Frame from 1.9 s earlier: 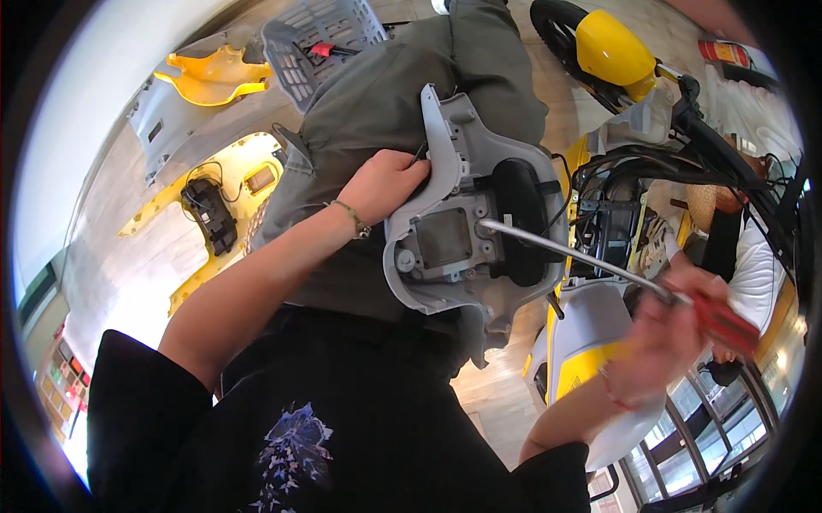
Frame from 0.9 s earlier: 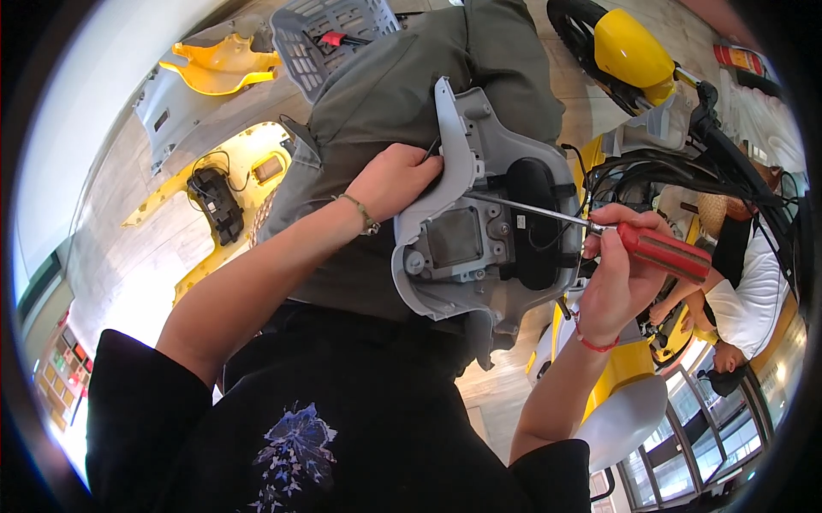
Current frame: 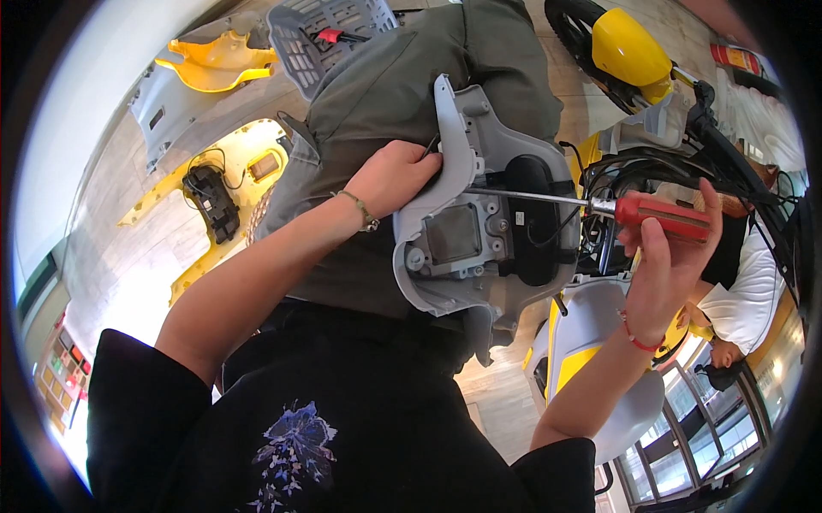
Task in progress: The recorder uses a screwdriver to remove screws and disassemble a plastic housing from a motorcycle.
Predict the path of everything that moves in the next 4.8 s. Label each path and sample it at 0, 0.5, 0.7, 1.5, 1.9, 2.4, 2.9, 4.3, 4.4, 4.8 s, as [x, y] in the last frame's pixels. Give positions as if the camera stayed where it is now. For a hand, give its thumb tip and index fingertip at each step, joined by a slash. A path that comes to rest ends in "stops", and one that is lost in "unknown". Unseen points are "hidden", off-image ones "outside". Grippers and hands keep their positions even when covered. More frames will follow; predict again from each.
red-handled screwdriver: [606, 208] [604, 216] [599, 217] [597, 210] [592, 206] [594, 201] [581, 179] [619, 260] [617, 289] [522, 475]
gray plastic housing: [485, 215] [486, 216] [486, 215] [485, 216] [483, 217] [478, 218] [468, 222] [473, 204] [474, 210] [454, 254]
small black hex key: [429, 147] [430, 148] [429, 148] [431, 150] [429, 149] [425, 149] [412, 150] hidden hidden hidden
left hand: [440, 158]/[425, 175] [440, 159]/[424, 176] [438, 159]/[423, 176] [438, 160]/[422, 176] [438, 159]/[420, 174] [436, 159]/[415, 174] [428, 156]/[410, 173] [427, 147]/[423, 161] [417, 150]/[417, 166] [387, 199]/[391, 208]
right hand: [652, 223]/[675, 182] [677, 231]/[684, 208] [666, 232]/[675, 213] [680, 223]/[677, 208] [664, 233]/[673, 208] [665, 220]/[662, 202] [649, 181]/[658, 175] [656, 281]/[679, 259] [648, 320]/[679, 294] [556, 486]/[594, 486]

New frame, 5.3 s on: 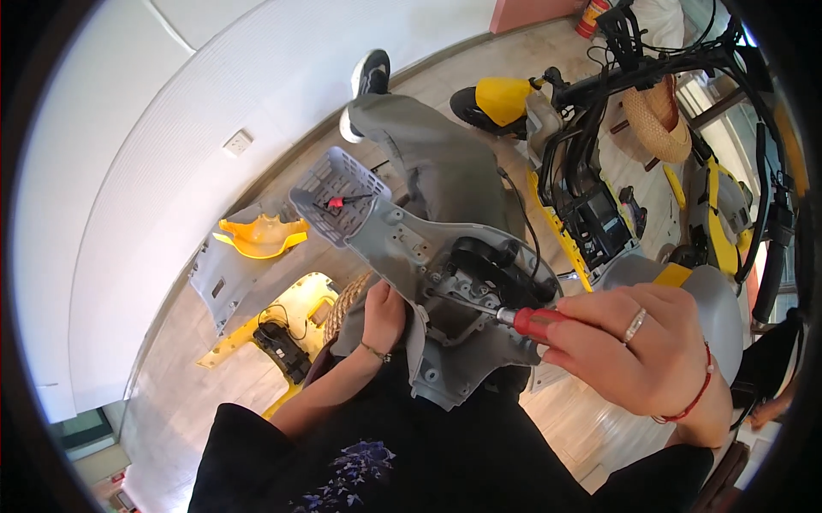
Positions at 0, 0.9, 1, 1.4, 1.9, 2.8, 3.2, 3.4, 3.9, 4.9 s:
red-handled screwdriver: [511, 318] [516, 212] [520, 200] [519, 198] [526, 168] [511, 167] [531, 170] [538, 172] [554, 186] [542, 183]
gray plastic housing: [462, 295] [463, 266] [471, 264] [474, 260] [481, 240] [472, 223] [481, 223] [490, 227] [496, 229] [501, 230]
small black hex key: hidden hidden hidden hidden [435, 207] [426, 187] [442, 187] [457, 193] [465, 196] [463, 188]
left hand: [401, 277]/[412, 279] [421, 237]/[421, 257] [425, 233]/[422, 254] [430, 226]/[429, 244] [440, 203]/[438, 220] [446, 176]/[433, 215] [465, 181]/[448, 214] [477, 190]/[459, 219] [486, 194]/[465, 220] [482, 188]/[464, 219]
right hand: [570, 347]/[571, 329] [553, 233]/[558, 201] [551, 219]/[557, 188] [556, 208]/[559, 185] [556, 167]/[561, 154] [546, 163]/[546, 143] [558, 158]/[569, 153] [570, 177]/[554, 150] [573, 178]/[575, 173] [585, 178]/[580, 157]

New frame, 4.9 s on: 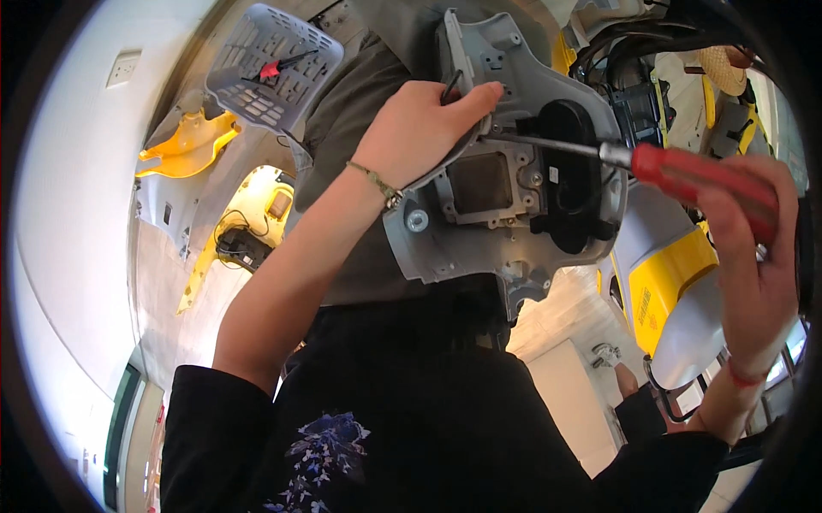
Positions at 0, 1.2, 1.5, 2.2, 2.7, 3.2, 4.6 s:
red-handled screwdriver: [624, 156] [615, 163] [629, 163] [614, 179] [607, 149] [529, 153] [472, 179]
small black hex key: [451, 87] [443, 97] [439, 90] [423, 97] [357, 158] [254, 107] hidden
left hand: [491, 97]/[450, 137] [481, 101]/[439, 137] [477, 96]/[438, 131] [451, 87]/[442, 136] [355, 116]/[408, 115] [248, 102]/[264, 110] [377, 113]/[490, 88]
right hand: [703, 214]/[713, 169] [710, 203]/[716, 153] [719, 182]/[722, 157] [714, 204]/[723, 186] [673, 210]/[645, 175] [592, 211]/[563, 181] [469, 206]/[484, 175]

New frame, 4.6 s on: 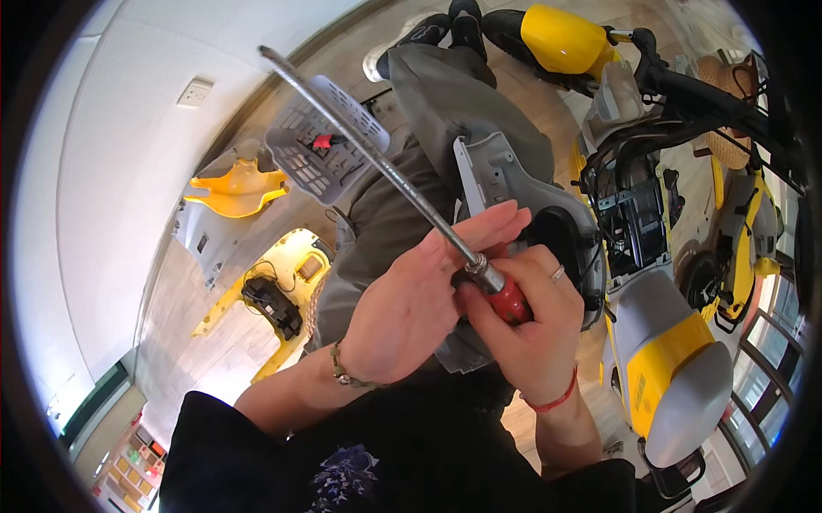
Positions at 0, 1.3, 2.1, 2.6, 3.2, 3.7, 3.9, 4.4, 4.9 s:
red-handled screwdriver: [483, 273] [587, 222] [645, 382] [658, 414] [646, 415] [648, 413] [652, 415] [664, 422] [655, 413]
small dark screw: hidden [522, 266] [575, 277] [561, 273] [545, 284] [545, 288] [545, 289] [562, 267] [557, 259]
left hand: [425, 224]/[503, 207] [506, 251]/[511, 238] [563, 250]/[572, 244] [552, 263]/[562, 257] [539, 272]/[553, 267] [538, 281]/[551, 277] [539, 284]/[551, 280] [576, 286]/[578, 271] [546, 236]/[564, 237]
right hand: [479, 292]/[491, 271] [545, 256]/[540, 228] [629, 430]/[656, 387] [677, 454]/[683, 416] [671, 450]/[675, 415] [675, 451]/[679, 412] [672, 465]/[679, 421] [679, 471]/[693, 433] [662, 468]/[689, 428]

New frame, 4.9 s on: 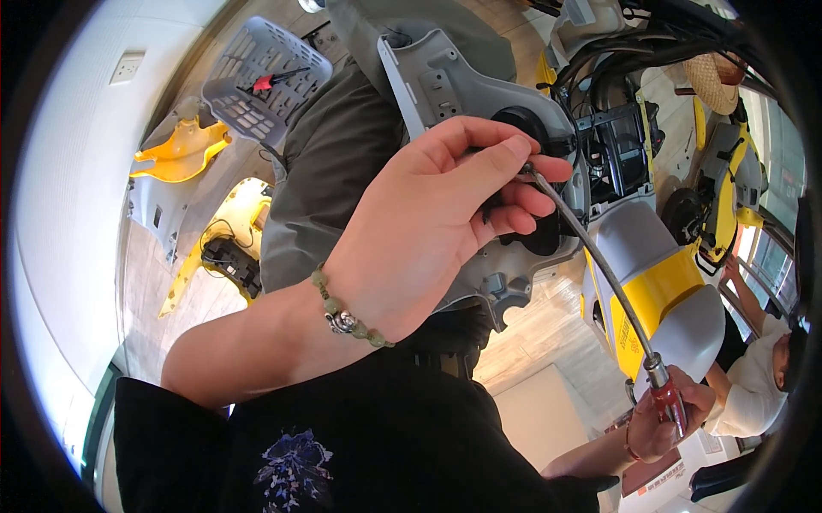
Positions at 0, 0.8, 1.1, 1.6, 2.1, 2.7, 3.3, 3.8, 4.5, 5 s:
red-handled screwdriver: [654, 367] [654, 373] [656, 374] [697, 384] [663, 381] [616, 330] [604, 313] [596, 301] [580, 313] [573, 307]
gray plastic housing: [485, 182] [485, 182] [485, 182] [485, 182] [485, 182] [485, 182] [485, 182] [485, 182] [471, 187] [469, 187]
small dark screw: [525, 167] [520, 167] [535, 203] [555, 261] hidden hidden hidden [459, 242] [446, 249] [434, 247]
left hand: [507, 135]/[534, 137] [497, 135]/[522, 151] [501, 146]/[525, 165] [549, 246]/[537, 255] [504, 268]/[494, 255] [469, 238]/[472, 235] [461, 234]/[461, 230] [432, 127]/[447, 129] [370, 180]/[381, 189] [372, 180]/[381, 190]
right hand: [663, 435]/[692, 388] [653, 446]/[683, 403] [653, 453]/[693, 399] [737, 415]/[726, 395] [722, 417]/[712, 396] [691, 362]/[687, 338] [680, 338]/[691, 309] [650, 343]/[692, 290] [626, 373]/[665, 346] [613, 392]/[649, 347]

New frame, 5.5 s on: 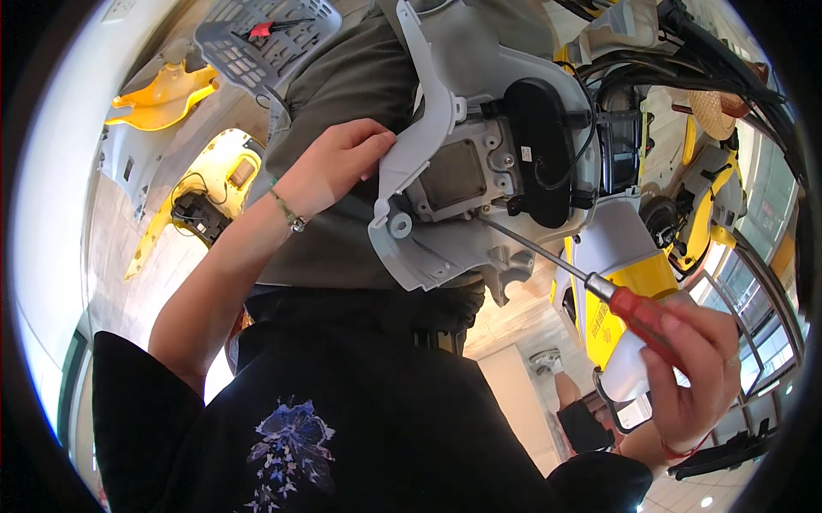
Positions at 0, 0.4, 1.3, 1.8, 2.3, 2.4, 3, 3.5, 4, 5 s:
red-handled screwdriver: [605, 291] [607, 289] [612, 275] [609, 275] [617, 268] [623, 259] [613, 271] [615, 267] [618, 266] [609, 255]
gray plastic housing: [485, 159] [485, 158] [484, 156] [481, 156] [483, 157] [485, 155] [484, 158] [487, 158] [487, 157] [464, 156]
left hand: [393, 138]/[395, 149] [392, 137]/[394, 150] [390, 137]/[391, 149] [391, 135]/[391, 148] [390, 134]/[390, 147] [393, 134]/[392, 148] [401, 129]/[392, 150] [400, 129]/[390, 146] [400, 130]/[390, 147] [434, 83]/[435, 69]
right hand: [645, 359]/[676, 322] [656, 351]/[681, 327] [672, 318]/[689, 299] [672, 321]/[691, 295] [670, 309]/[695, 280] [677, 309]/[696, 285] [668, 318]/[692, 293] [665, 302]/[686, 281] [668, 307]/[686, 284] [671, 295]/[698, 262]

